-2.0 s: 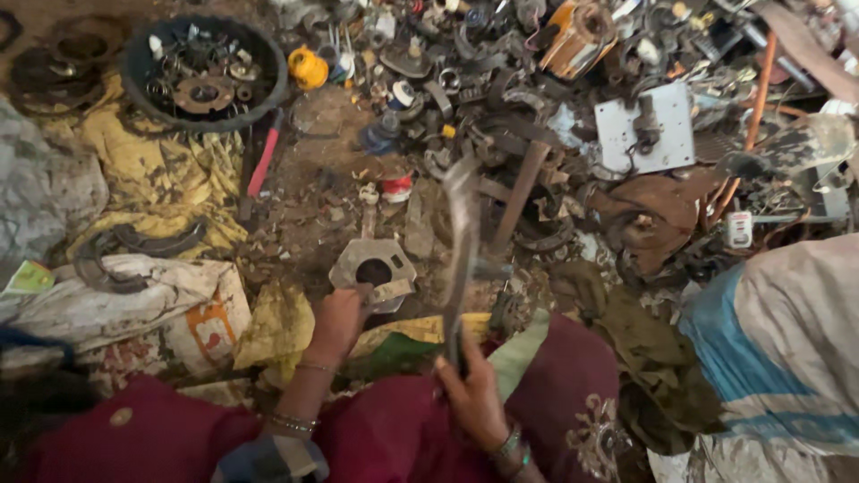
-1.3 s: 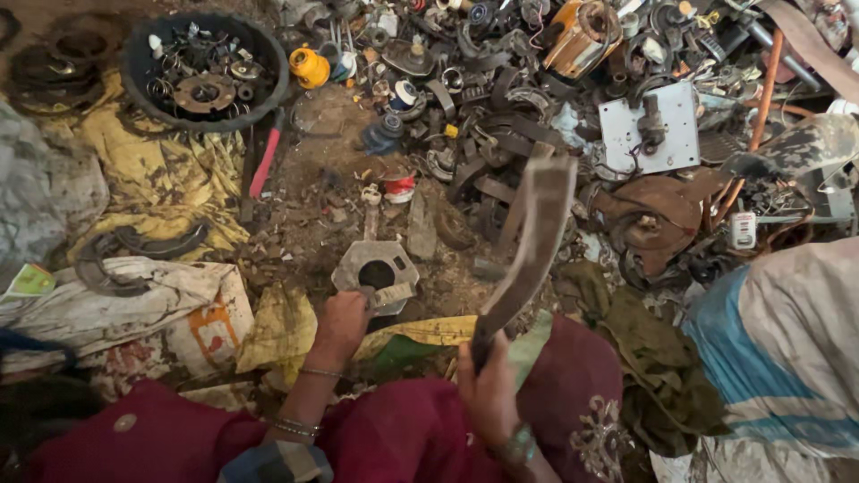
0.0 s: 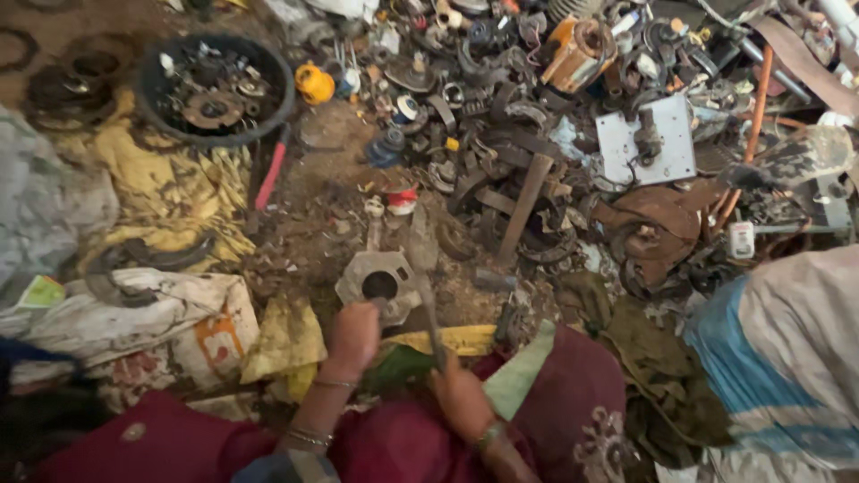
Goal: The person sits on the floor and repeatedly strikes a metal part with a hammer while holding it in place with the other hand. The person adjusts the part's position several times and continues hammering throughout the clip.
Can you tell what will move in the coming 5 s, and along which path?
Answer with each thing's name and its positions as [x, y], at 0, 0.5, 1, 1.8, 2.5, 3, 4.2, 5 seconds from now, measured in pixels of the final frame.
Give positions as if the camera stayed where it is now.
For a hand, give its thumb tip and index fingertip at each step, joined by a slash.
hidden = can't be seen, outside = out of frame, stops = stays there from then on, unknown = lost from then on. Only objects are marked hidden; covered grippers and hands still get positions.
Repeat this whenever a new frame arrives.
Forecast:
curved machete blade: [431, 315] [435, 320] [429, 315] [487, 252] [463, 266] [432, 280] [459, 281] [426, 284]
curved brake shoe with pale lining: [391, 309] [392, 305] [394, 302] [394, 308] [392, 296] [377, 291] stops
left hand: [373, 308]/[373, 310] [369, 312]/[369, 316] [369, 312]/[368, 316] [373, 318]/[375, 318] [369, 310]/[369, 307] [354, 317]/[353, 313] [378, 284]/[369, 313] [382, 285]/[373, 317]
right hand: [426, 364]/[440, 343] [435, 368]/[450, 351] [433, 366]/[443, 350] [464, 340]/[477, 331] [450, 346]/[467, 328] [431, 352]/[443, 329] [450, 367]/[470, 345] [432, 373]/[447, 347]

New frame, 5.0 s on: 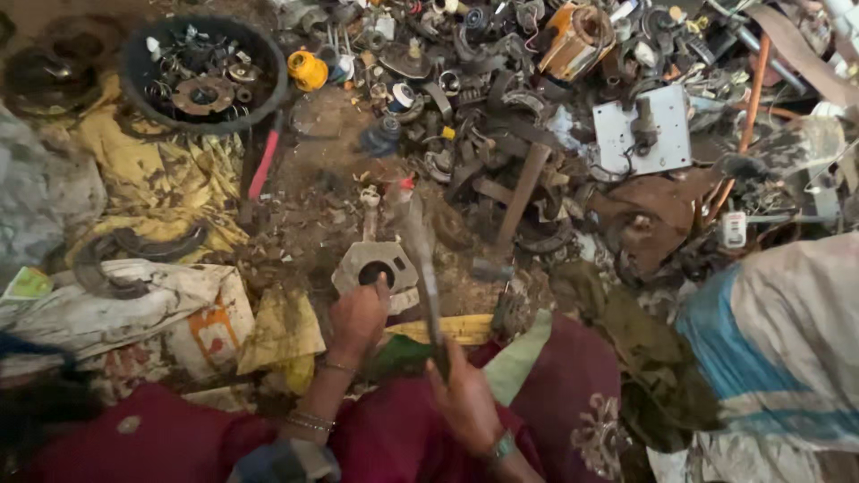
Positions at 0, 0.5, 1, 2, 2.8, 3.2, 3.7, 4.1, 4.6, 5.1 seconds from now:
curved machete blade: [427, 279] [429, 282] [446, 294] [409, 294] [491, 254] [437, 269] [436, 298] [428, 298] stops
curved brake shoe with pale lining: [381, 284] [383, 281] [378, 285] [383, 290] [379, 284] [379, 280] [387, 272] [193, 183] [96, 179] [96, 179]
left hand: [383, 280]/[373, 312] [387, 280]/[374, 315] [383, 279]/[371, 310] [386, 300]/[377, 313] [381, 278]/[370, 308] [381, 282]/[367, 316] [392, 278]/[370, 292] [244, 211]/[188, 216] [338, 283]/[326, 245] [359, 305]/[346, 276]
right hand: [432, 369]/[447, 343] [435, 362]/[450, 332] [442, 365]/[465, 341] [425, 362]/[439, 349] [465, 340]/[482, 322] [434, 349]/[447, 335] [434, 339]/[439, 329] [432, 344]/[435, 327] [435, 332]/[439, 307] [589, 230]/[603, 224]

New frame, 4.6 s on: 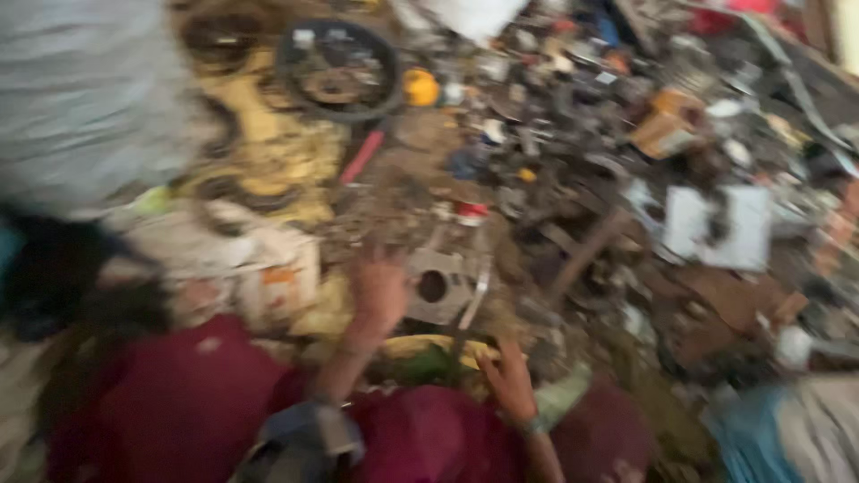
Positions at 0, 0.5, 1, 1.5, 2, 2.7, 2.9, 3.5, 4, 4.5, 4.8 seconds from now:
wooden-handled hammer: [580, 262] [580, 262] [580, 262] [580, 262] [580, 262] [580, 262] [580, 262] [580, 262] [580, 274] [565, 321] [547, 350]
curved rusty brake shoe: [513, 267] [513, 267] [513, 267] [513, 267] [508, 268] [489, 294] [475, 328] [444, 292] [444, 297] [447, 301] [450, 302]
left hand: [407, 281]/[407, 245] [415, 308]/[410, 278] [406, 318]/[412, 283] [412, 312]/[418, 281] [413, 315]/[418, 285] [482, 314]/[476, 265] [487, 320]/[482, 307] [441, 320]/[453, 285] [440, 333]/[451, 300] [434, 336]/[440, 306] [436, 349]/[443, 309]
right hand: [479, 354]/[488, 332] [652, 303]/[667, 301] [627, 277]/[647, 274] [600, 269]/[616, 253] [510, 295]/[519, 271] [512, 306]/[497, 309] [496, 321]/[480, 334] [575, 297]/[580, 292] [545, 295]/[585, 292] [537, 315]/[558, 313] [548, 336]/[551, 325]

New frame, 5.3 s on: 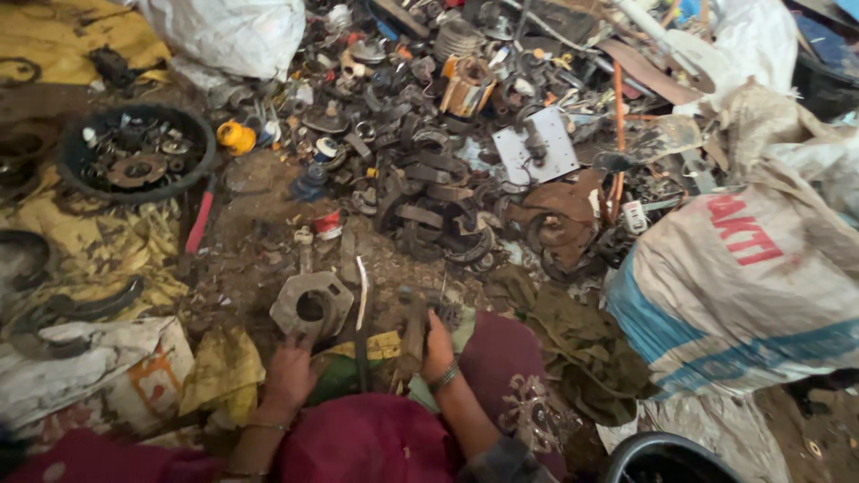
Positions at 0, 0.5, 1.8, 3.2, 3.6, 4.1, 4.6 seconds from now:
wooden-handled hammer: [415, 338] [406, 343] [369, 294] [385, 293] [347, 320] [426, 279] [394, 296]
left hand: [327, 360]/[314, 326] [321, 348]/[309, 321] [312, 338]/[315, 324] stops
right hand: [430, 311]/[410, 311] [415, 319]/[402, 325] [365, 347]/[381, 327] [386, 332]/[400, 318] [357, 353]/[367, 340] [401, 322]/[411, 310] [397, 342]/[404, 333]

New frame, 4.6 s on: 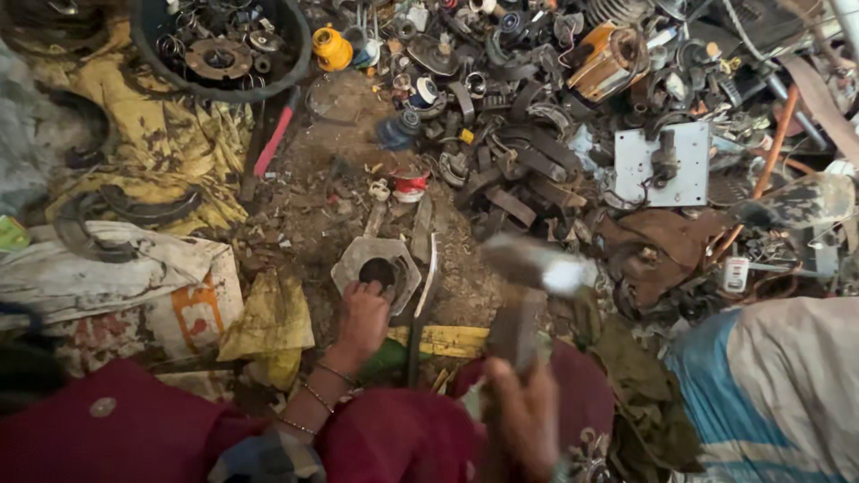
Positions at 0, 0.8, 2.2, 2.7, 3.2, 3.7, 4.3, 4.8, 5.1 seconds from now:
wooden-handled hammer: [521, 319] [605, 337] [573, 331] [443, 353] [538, 332] [537, 331] [473, 331] [427, 341] [498, 329]
left hand: [383, 312]/[390, 296] [381, 311]/[386, 305] [379, 317]/[390, 296] [375, 301]/[378, 297] [386, 313]/[382, 311] [385, 307]/[394, 294] [386, 307]/[390, 302] [387, 303]/[392, 298] [379, 301]/[391, 289]
right hand: [498, 362]/[501, 350] [553, 383]/[556, 362] [537, 372]/[536, 354] [437, 383]/[447, 368] [501, 358]/[512, 342] [507, 372]/[511, 351] [466, 372]/[471, 362] [428, 375]/[441, 367] [487, 376]/[485, 366]

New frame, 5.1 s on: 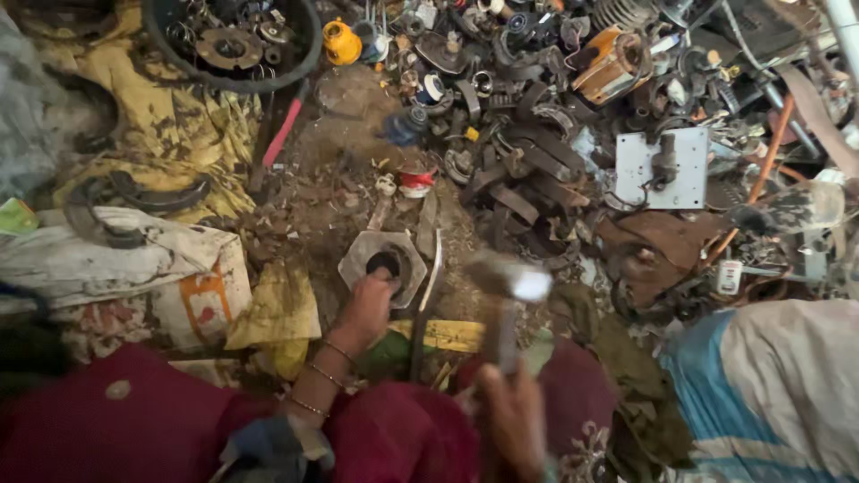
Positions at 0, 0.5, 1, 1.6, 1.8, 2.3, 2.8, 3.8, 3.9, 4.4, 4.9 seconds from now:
wooden-handled hammer: [502, 326] [429, 345] [439, 355] [476, 333] [582, 345] [474, 310] [446, 338] [473, 350] stops
curved rusty brake shoe: [396, 268] [392, 273] [396, 270] [399, 274] [397, 276] [392, 284] [382, 289] [387, 271] [387, 278] [394, 269] [404, 276]
left hand: [383, 296]/[394, 285] [388, 296]/[392, 290] [382, 300]/[394, 281] [385, 305]/[385, 301] [388, 305]/[388, 301] [388, 306]/[390, 302] [379, 303]/[379, 301] [387, 271]/[373, 259] [390, 276]/[382, 264] [410, 289]/[404, 249] [407, 285]/[405, 249]
right hand: [490, 371]/[488, 362] [426, 369]/[439, 362] [435, 363]/[431, 370] [461, 368]/[465, 357] [524, 374]/[535, 353] [458, 354]/[464, 349] [435, 358]/[453, 343] [468, 335]/[464, 342] stops

